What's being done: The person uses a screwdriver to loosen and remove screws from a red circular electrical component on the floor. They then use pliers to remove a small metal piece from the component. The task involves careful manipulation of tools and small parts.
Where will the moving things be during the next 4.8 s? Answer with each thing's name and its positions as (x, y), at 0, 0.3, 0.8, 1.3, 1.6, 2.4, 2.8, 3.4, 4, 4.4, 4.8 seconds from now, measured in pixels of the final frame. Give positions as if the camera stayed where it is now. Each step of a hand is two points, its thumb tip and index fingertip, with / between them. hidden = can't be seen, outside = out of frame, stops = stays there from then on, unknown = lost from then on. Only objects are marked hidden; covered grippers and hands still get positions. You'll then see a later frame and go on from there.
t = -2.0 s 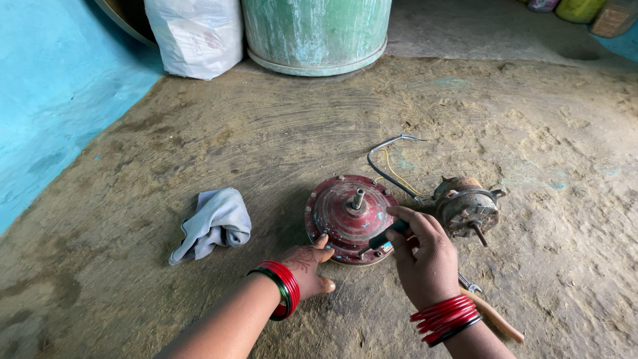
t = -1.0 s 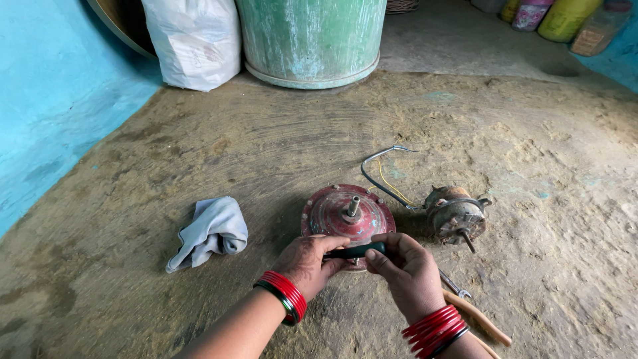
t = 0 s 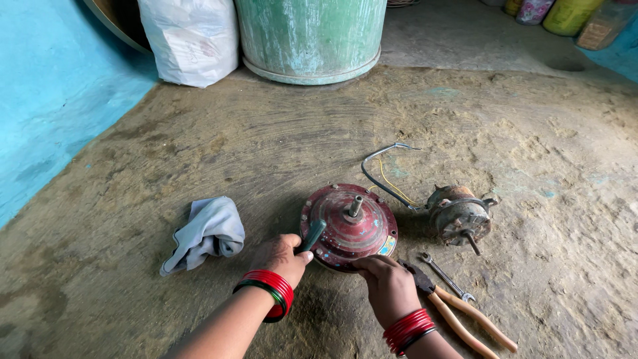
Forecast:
small dark metal screw: (376, 245) (385, 236) (400, 221) (401, 218) (414, 226) hidden hidden hidden hidden hidden hidden
right hand: (363, 270)/(357, 262) (366, 260)/(369, 254) (414, 222)/(407, 208) (405, 226)/(415, 194) (408, 234)/(415, 219) (447, 254)/(442, 237) (446, 259)/(440, 239) (560, 251)/(552, 245) (518, 264)/(514, 255) (513, 266)/(521, 258) (487, 284)/(484, 263)

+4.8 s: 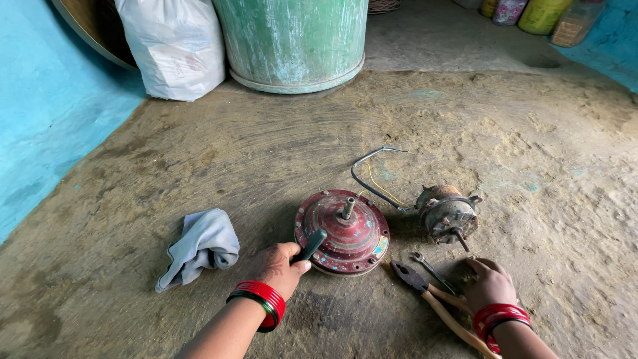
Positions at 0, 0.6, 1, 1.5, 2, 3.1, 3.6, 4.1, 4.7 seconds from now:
dark green-handled screwdriver: (309, 247) (310, 245) (317, 245) (336, 262) (391, 246) (383, 246) (386, 246) (377, 245) (379, 240)
left hand: (308, 265)/(303, 262) (309, 263)/(303, 260) (318, 261)/(312, 257) (336, 281)/(342, 267) (328, 291)/(321, 253) (323, 313)/(323, 267) (324, 315)/(325, 270) stops
right hand: (474, 278)/(470, 258) (480, 272)/(480, 258) (478, 244)/(476, 226) (354, 259)/(351, 253) (404, 239)/(414, 227) (380, 247)/(387, 222) (386, 240)/(400, 227) (367, 244)/(381, 221) (374, 244)/(374, 216)

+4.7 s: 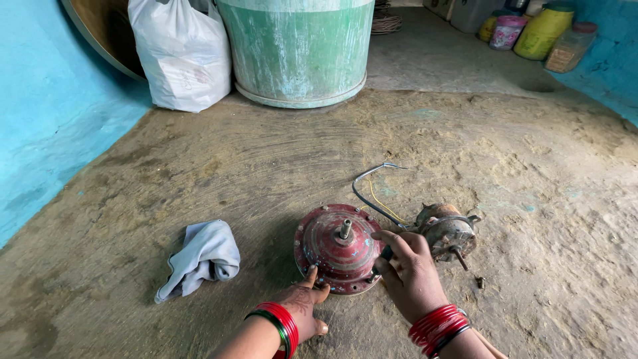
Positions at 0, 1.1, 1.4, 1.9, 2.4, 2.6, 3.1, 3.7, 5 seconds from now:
dark green-handled screwdriver: (384, 258) (394, 261) stops
right hand: (378, 262)/(379, 234) (403, 256)/(408, 235) (401, 258)/(418, 238) (402, 256)/(414, 243) (405, 255)/(413, 240) (413, 254)/(419, 233) (413, 257)/(417, 240) (401, 257)/(414, 241) (413, 254)/(418, 238)

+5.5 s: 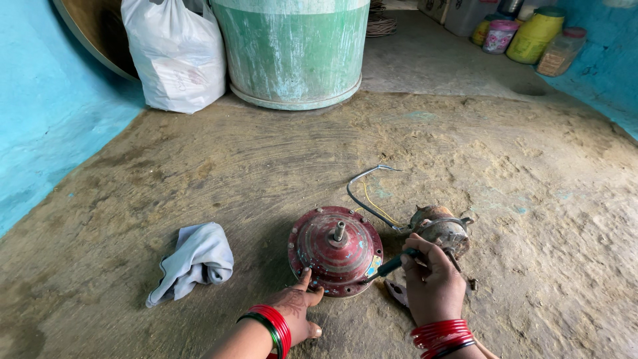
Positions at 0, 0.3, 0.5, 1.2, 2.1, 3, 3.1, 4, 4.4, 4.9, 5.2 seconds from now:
right hand: (405, 256)/(411, 241) (395, 257)/(406, 246) (400, 255)/(406, 239) (393, 258)/(402, 240) (398, 259)/(403, 237) (390, 260)/(408, 249) (393, 257)/(409, 241) (396, 258)/(403, 240) (396, 257)/(403, 244) (396, 256)/(403, 240) (402, 256)/(407, 237)

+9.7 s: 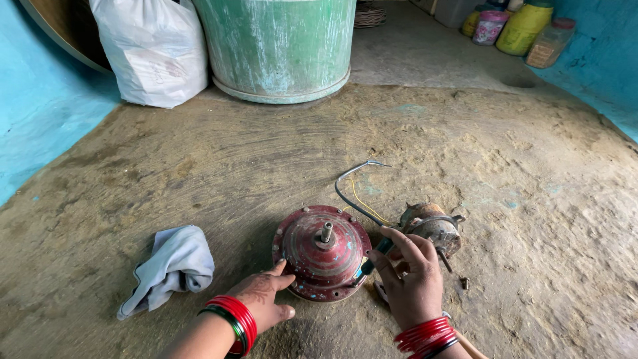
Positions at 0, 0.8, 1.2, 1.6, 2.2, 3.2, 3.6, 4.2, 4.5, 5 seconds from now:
left hand: (291, 313)/(293, 275) (293, 332)/(296, 273) stops
right hand: (374, 257)/(385, 232) (385, 253)/(385, 232) (380, 251)/(383, 233) (377, 254)/(383, 236) (385, 252)/(385, 231) (382, 253)/(377, 234) (378, 252)/(386, 235) (380, 251)/(385, 233) (389, 252)/(393, 232) (391, 250)/(395, 232)

